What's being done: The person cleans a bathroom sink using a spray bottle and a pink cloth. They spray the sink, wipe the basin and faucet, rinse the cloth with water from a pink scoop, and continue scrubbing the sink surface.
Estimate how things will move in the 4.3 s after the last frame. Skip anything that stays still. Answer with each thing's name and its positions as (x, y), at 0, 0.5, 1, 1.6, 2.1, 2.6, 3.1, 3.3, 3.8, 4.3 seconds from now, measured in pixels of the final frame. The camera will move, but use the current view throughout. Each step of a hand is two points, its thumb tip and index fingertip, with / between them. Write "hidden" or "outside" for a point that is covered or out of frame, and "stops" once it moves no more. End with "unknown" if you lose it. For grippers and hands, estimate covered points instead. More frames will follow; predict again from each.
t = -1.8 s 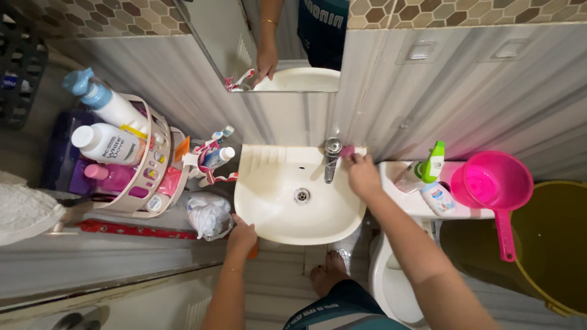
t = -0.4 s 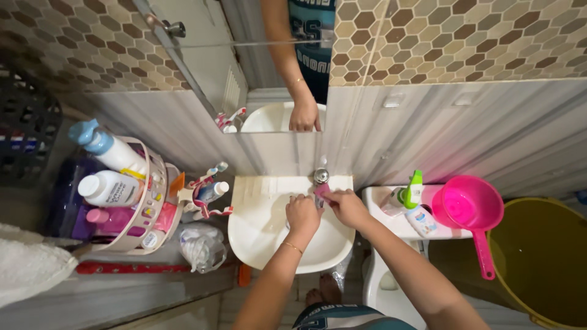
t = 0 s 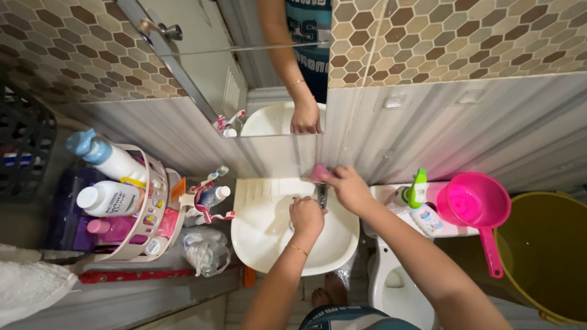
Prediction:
small pink cloth: (319, 173) (311, 175) (299, 169) (296, 171) (281, 174) (265, 175) (242, 177) (234, 163) (259, 160) (295, 157)
left hand: (326, 212)/(317, 210) (326, 212)/(319, 211) (323, 218)/(319, 207) (305, 230)/(297, 215) (265, 248)/(245, 234) (257, 256)/(237, 243) stops
right hand: (335, 187)/(323, 177) (317, 192)/(311, 181) (306, 188)/(307, 180) (319, 185)/(311, 180) (297, 185)/(288, 180) (275, 183)/(265, 178) (260, 188)/(255, 183) (262, 176)/(256, 169) (286, 172)/(276, 163) (321, 170)/(306, 159)

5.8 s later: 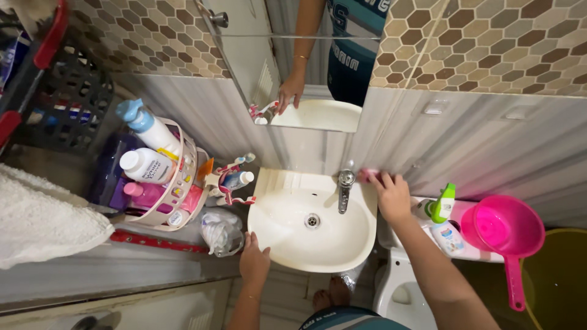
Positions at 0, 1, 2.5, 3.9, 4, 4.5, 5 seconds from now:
small pink cloth: (368, 175) (355, 216) (249, 233) (297, 172) (295, 173) (270, 189) (267, 206)
left hand: (269, 248)/(252, 232) (270, 250)/(253, 234) (252, 251)/(242, 237) (265, 248)/(256, 234) stops
right hand: (381, 190)/(371, 175) (365, 224)/(362, 218) (264, 236)/(249, 230) (305, 185)/(301, 171) (304, 187)/(303, 177) (282, 200)/(274, 189) (270, 210)/(268, 207)

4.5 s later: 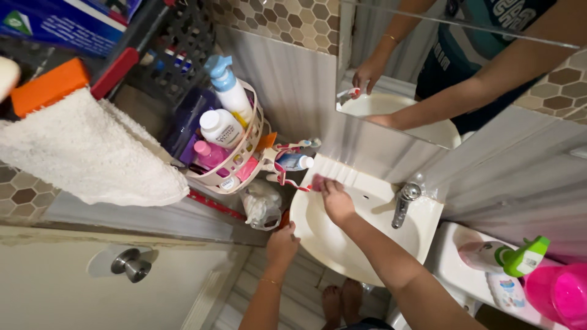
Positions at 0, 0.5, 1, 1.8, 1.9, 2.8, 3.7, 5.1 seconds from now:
small pink cloth: (318, 182) (310, 199) (313, 192) (339, 194) (339, 195) (316, 237) (334, 254) (349, 224)
right hand: (327, 197)/(323, 183) (313, 204)/(311, 200) (311, 198)/(312, 192) (343, 194)/(343, 196) (345, 195)/(344, 200) (316, 240)/(317, 237) (331, 255)/(335, 254) (351, 230)/(349, 222)

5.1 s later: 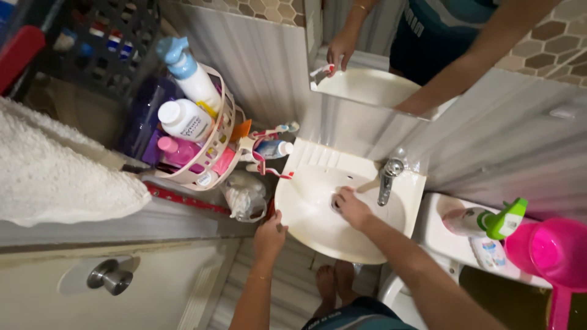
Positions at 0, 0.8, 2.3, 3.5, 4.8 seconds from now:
small pink cloth: (337, 200) (363, 178) (386, 216) (390, 257) (421, 223)
left hand: (287, 226)/(280, 210) (289, 225)/(281, 208) (289, 226)/(281, 209) (288, 228)/(279, 213) (334, 268)/(324, 254)
right hand: (339, 206)/(336, 198) (368, 196)/(367, 184) (373, 240)/(379, 234) (389, 262)/(389, 255) (418, 231)/(428, 216)

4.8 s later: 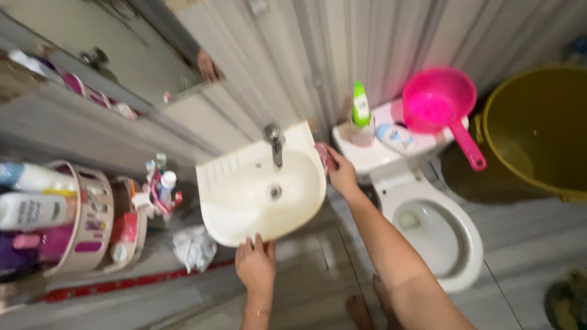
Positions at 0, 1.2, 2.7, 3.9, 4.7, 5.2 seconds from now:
small pink cloth: (326, 156) (308, 224) (260, 236) (205, 201) (203, 204) (235, 240)
left hand: (272, 240)/(257, 235) (285, 251)/(280, 246) (254, 234)/(260, 228) (199, 197)/(206, 194) (206, 199)/(204, 205) (245, 238)/(238, 238)
right hand: (328, 163)/(326, 147) (308, 221)/(304, 218) (273, 204)/(269, 207) (270, 167)/(265, 169) (319, 167)/(314, 166) (360, 169)/(353, 167)

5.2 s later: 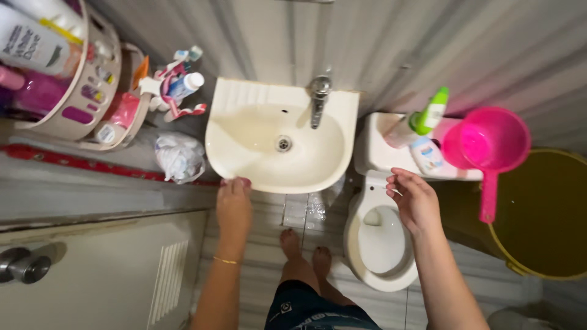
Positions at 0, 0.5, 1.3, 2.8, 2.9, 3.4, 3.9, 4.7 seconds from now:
small pink cloth: (237, 182) (332, 195) (420, 221) (397, 237) (398, 236) (407, 210) (340, 126) hidden
pink plastic water scoop: (489, 141) (498, 144) outside (514, 213) (548, 215) (565, 236) (443, 160) (385, 71)
left hand: (249, 186)/(240, 181) (336, 195)/(335, 193) (415, 214)/(418, 212) (389, 237)/(387, 229) (389, 238)/(389, 232) (411, 212)/(408, 205) (356, 124)/(348, 119) (332, 64)/(328, 49)
right hand: (402, 178)/(395, 172) (479, 181)/(503, 166) (558, 269)/outside (514, 241)/(520, 235) (545, 251)/(554, 244) outside (500, 179)/(498, 167) (431, 78)/(423, 58)

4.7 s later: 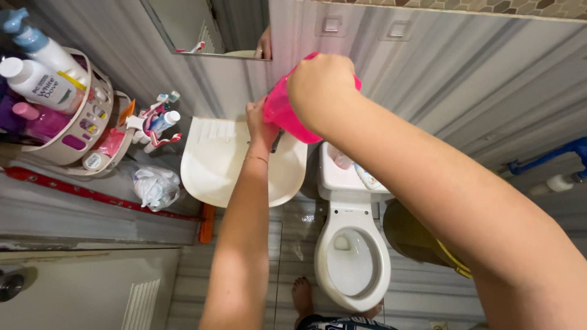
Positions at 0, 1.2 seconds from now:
pink plastic water scoop: (295, 108) (294, 155)
left hand: (279, 110)/(275, 99) (269, 154)/(275, 154)
right hand: (322, 111)/(317, 99) (326, 159)/(329, 156)

